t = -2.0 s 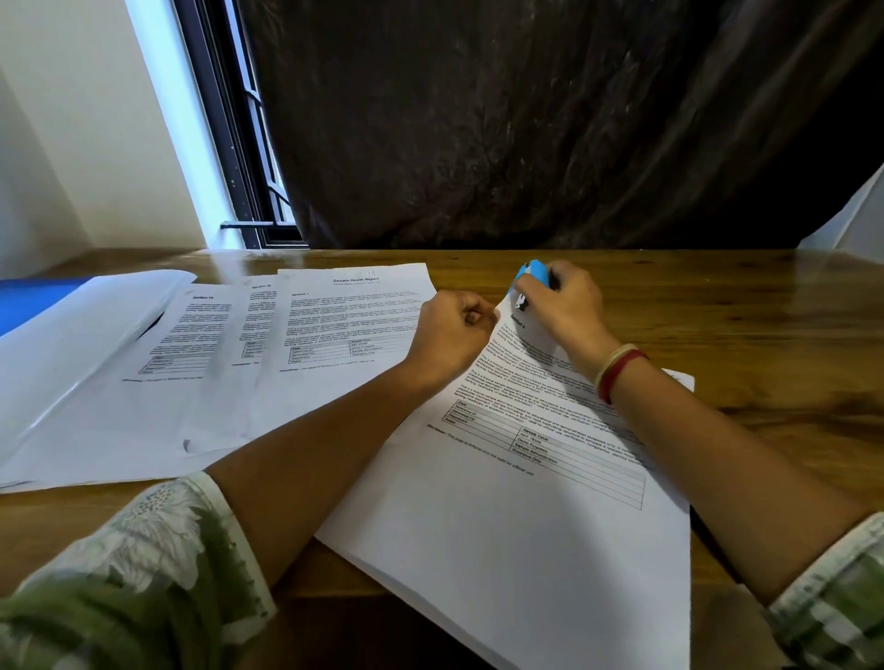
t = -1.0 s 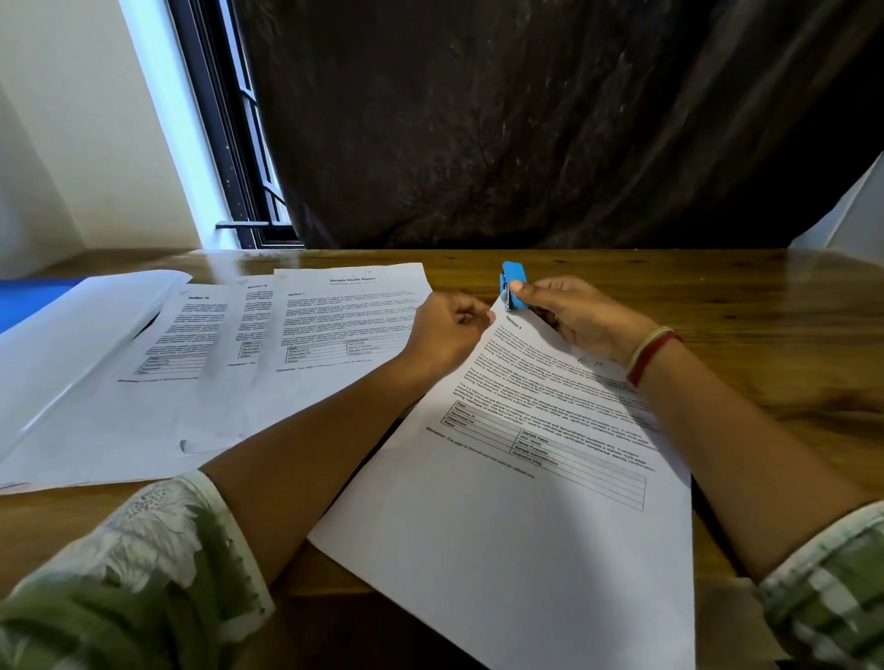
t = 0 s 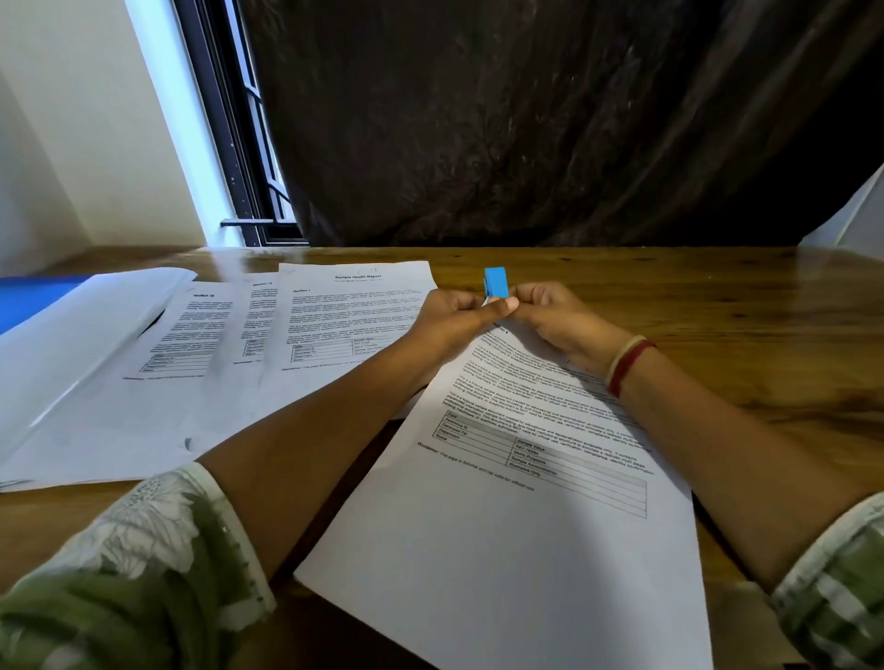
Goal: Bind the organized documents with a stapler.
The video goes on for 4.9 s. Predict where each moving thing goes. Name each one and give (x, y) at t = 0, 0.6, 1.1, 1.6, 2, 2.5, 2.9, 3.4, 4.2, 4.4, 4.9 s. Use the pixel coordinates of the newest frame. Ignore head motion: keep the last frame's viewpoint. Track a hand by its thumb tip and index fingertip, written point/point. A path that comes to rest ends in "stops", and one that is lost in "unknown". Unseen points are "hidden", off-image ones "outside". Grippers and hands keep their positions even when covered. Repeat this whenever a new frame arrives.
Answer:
small blue stapler: (496, 285) (534, 272) (566, 271) (574, 297) hidden hidden hidden (564, 312) (552, 312) (550, 312) (538, 316)
stapled printed document: (528, 477) (529, 475) (528, 471) (458, 374) (458, 304) (443, 354) (454, 368) (435, 366) (403, 376) (408, 378) (548, 367)
stapled report with title page: (345, 348) (345, 348) (345, 348) (345, 348) (345, 348) (345, 348) (345, 348) (345, 348) (385, 276) (390, 276) (495, 272)
stapled printed document: (254, 336) (254, 336) (254, 336) (254, 336) (254, 336) (254, 336) (254, 336) (254, 336) (259, 346) (273, 344) (450, 353)
stapled printed document: (160, 377) (160, 377) (160, 377) (160, 377) (160, 377) (160, 377) (160, 377) (120, 401) (237, 383) (250, 380) (413, 382)
left hand: (515, 303)/(501, 316) (506, 318)/(488, 332) (499, 306)/(503, 328) (378, 258)/(380, 267) (330, 269)/(339, 270) (331, 265)/(343, 267) (340, 264)/(334, 275) (324, 323)/(241, 318) (263, 301)/(215, 292) (288, 317)/(241, 300) (397, 319)/(379, 296)
right hand: (495, 312)/(484, 313) (533, 261)/(514, 279) (568, 260)/(565, 276) (555, 306)/(570, 304) (571, 275)/(567, 293) (546, 266)/(517, 289) (500, 333)/(490, 305) (464, 316)/(471, 293) (505, 289)/(526, 269) (543, 314)/(573, 304) (536, 301)/(550, 296)

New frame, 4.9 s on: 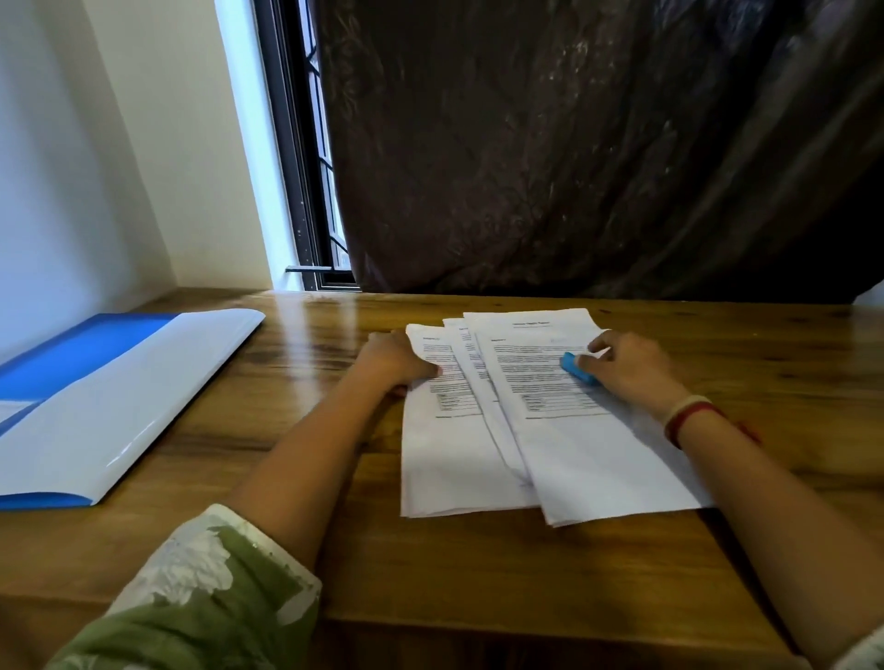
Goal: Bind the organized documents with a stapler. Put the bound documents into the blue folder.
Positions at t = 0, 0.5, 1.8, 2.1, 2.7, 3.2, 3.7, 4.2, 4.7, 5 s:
small blue stapler: (577, 367) (652, 357) stops
blue folder with white flap: (69, 390) (69, 390) (49, 397) (158, 401) (279, 397) (276, 404) (275, 403) (284, 399) (261, 395) (245, 392)
stapled printed document: (587, 419) (704, 403) (598, 390) stops
stapled report with title page: (536, 325) (592, 320) (605, 315) stops
stapled printed document: (495, 401) (586, 411) (588, 380) stops
stapled printed document: (456, 426) (564, 438) (556, 413) stops
left hand: (442, 364)/(426, 342) (543, 378)/(513, 351) (267, 387)/(217, 386) (322, 399)/(311, 398) (266, 344)/(277, 344) (261, 370)/(275, 374) (260, 370)/(265, 374) (310, 358)/(284, 373) (301, 379)/(270, 360) (409, 330)/(401, 312)
right hand: (575, 353)/(589, 348) (543, 366)/(570, 343) (280, 421)/(299, 380) (329, 388)/(333, 367) (358, 386)/(373, 365) (258, 352)/(296, 352) (282, 349)/(284, 340) (396, 287)/(411, 286) (477, 361)/(484, 350) (475, 369)/(479, 360)

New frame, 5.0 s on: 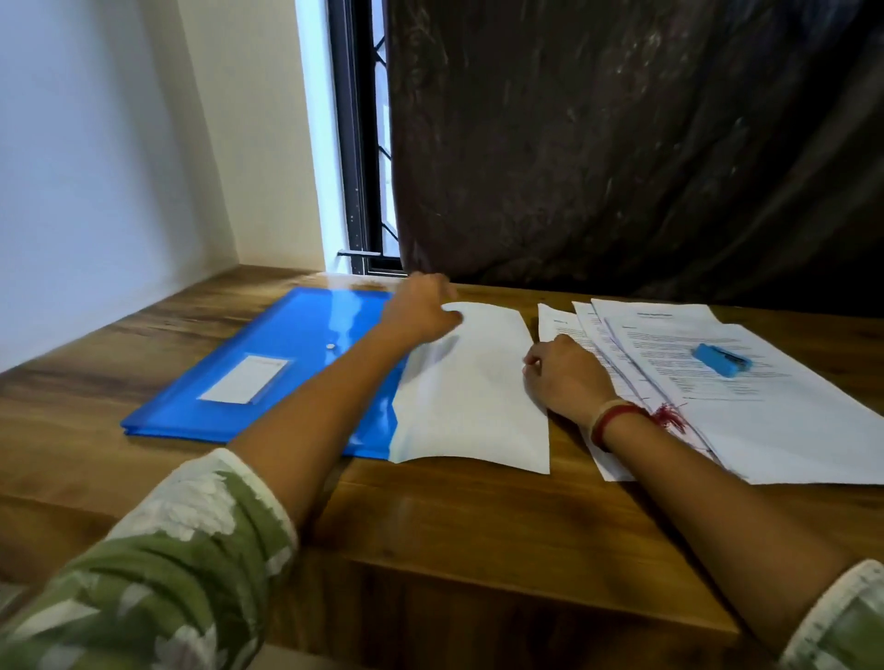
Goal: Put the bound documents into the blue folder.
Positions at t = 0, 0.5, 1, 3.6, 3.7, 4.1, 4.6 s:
small blue stapler: (721, 359) (714, 358) (716, 359) (877, 396) stops
stapled printed document: (725, 392) (725, 392) (721, 401) hidden (537, 336) (499, 361) (491, 359)
stapled report with title page: (656, 315) (656, 315) (656, 315) (672, 298) (669, 288) (602, 360) (512, 333)
left hand: (461, 315)/(453, 297) (623, 322)/(622, 302) (642, 348)/(617, 313) unknown
right hand: (523, 357)/(527, 349) (715, 348)/(755, 343) (699, 360)/(727, 363) (688, 331)/(682, 299) (681, 322)/(683, 274) (531, 338)/(540, 314) (647, 330)/(667, 324)

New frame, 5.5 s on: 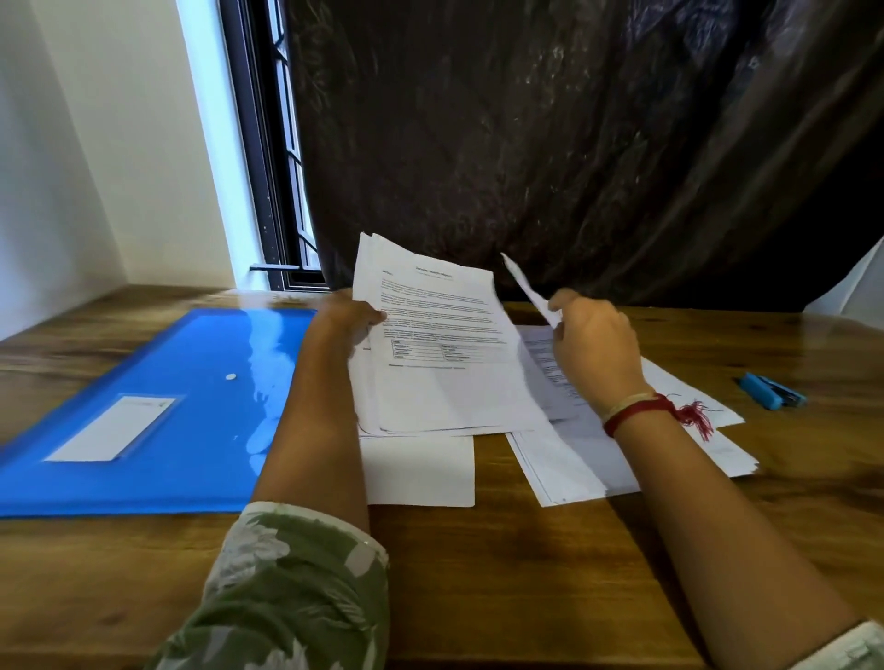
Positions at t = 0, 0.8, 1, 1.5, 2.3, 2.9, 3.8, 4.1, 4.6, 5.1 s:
stapled printed document: (414, 380) (421, 385) (420, 385) (462, 397) hidden hidden hidden (493, 391) stops
stapled report with title page: (445, 345) (454, 364) (458, 360) (489, 378) hidden hidden hidden (440, 363) stops
stapled printed document: (580, 345) (569, 376) (592, 370) (582, 382) (545, 333) (462, 345) (489, 352) (450, 401) (400, 393) (337, 387)
left hand: (384, 316)/(377, 307) (431, 334)/(422, 324) (433, 333)/(426, 320) (480, 347)/(459, 330) (475, 314)/(479, 315) (393, 323)/(403, 313) (405, 301)/(408, 310) (344, 379)/(306, 385) (303, 331)/(282, 339) (314, 333)/(292, 331)
right hand: (560, 316)/(557, 300) (479, 376)/(479, 360) (503, 365)/(499, 355) (483, 366)/(487, 351) (575, 313)/(610, 306) (519, 353)/(526, 322) (527, 354)/(522, 332) (479, 380)/(486, 352) (429, 374)/(448, 316) (362, 371)/(389, 318)

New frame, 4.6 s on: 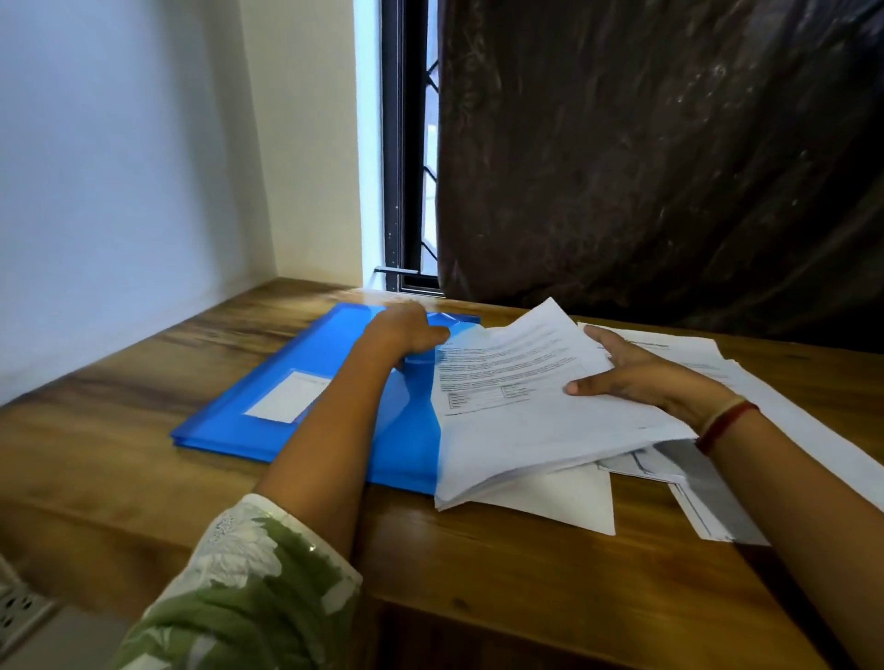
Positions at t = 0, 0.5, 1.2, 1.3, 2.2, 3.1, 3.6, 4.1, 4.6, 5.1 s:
stapled printed document: (642, 460) (642, 460) (642, 460) (642, 460) (642, 460) (609, 409) (576, 346) (543, 282) (580, 275) (745, 290)
stapled report with title page: (656, 352) (656, 352) (656, 352) (656, 352) (703, 411) (703, 419) (718, 425) (732, 431) (719, 444) (719, 444)
stapled printed document: (532, 401) (476, 386) (380, 389) (364, 387) hidden hidden hidden hidden hidden hidden
left hand: (442, 332)/(419, 336) (452, 334)/(434, 330) (447, 339)/(426, 340) (447, 337)/(429, 333) (601, 349)/(575, 351) (588, 355)/(581, 353) unknown
right hand: (560, 385)/(577, 330) (496, 374)/(521, 327) (448, 376)/(460, 363) (437, 374)/(449, 365) (709, 394)/(719, 391) (762, 411)/(764, 410) unknown

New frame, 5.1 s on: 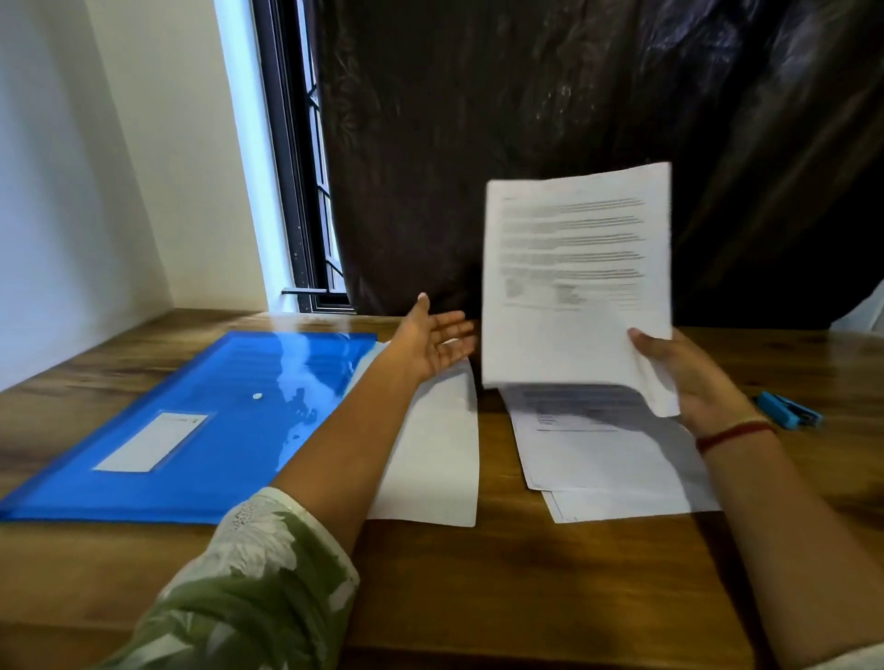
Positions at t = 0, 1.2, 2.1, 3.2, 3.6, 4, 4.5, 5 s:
blue folder with white flap: (221, 416) (221, 416) (221, 416) (209, 426) stops
stapled printed document: (577, 287) (633, 325) (367, 342) (411, 434) (389, 396) (340, 401) (269, 422) hidden
stapled report with title page: (587, 428) (496, 309) (365, 328) (444, 417) (413, 383) (366, 388) (286, 413) (249, 422)
left hand: (430, 295)/(467, 320) (416, 225)/(417, 225) (287, 230)/(295, 240) (319, 356)/(303, 369) (337, 365)/(308, 367) (336, 352)/(310, 358) (333, 349)/(312, 348) (333, 356)/(315, 351)
right hand: (628, 333)/(621, 321) (675, 368)/(669, 380) (431, 340)/(426, 321) (486, 403)/(481, 382) (457, 370)/(456, 363) (404, 383)/(403, 366) (335, 386)/(358, 375) (341, 395)/(331, 394)

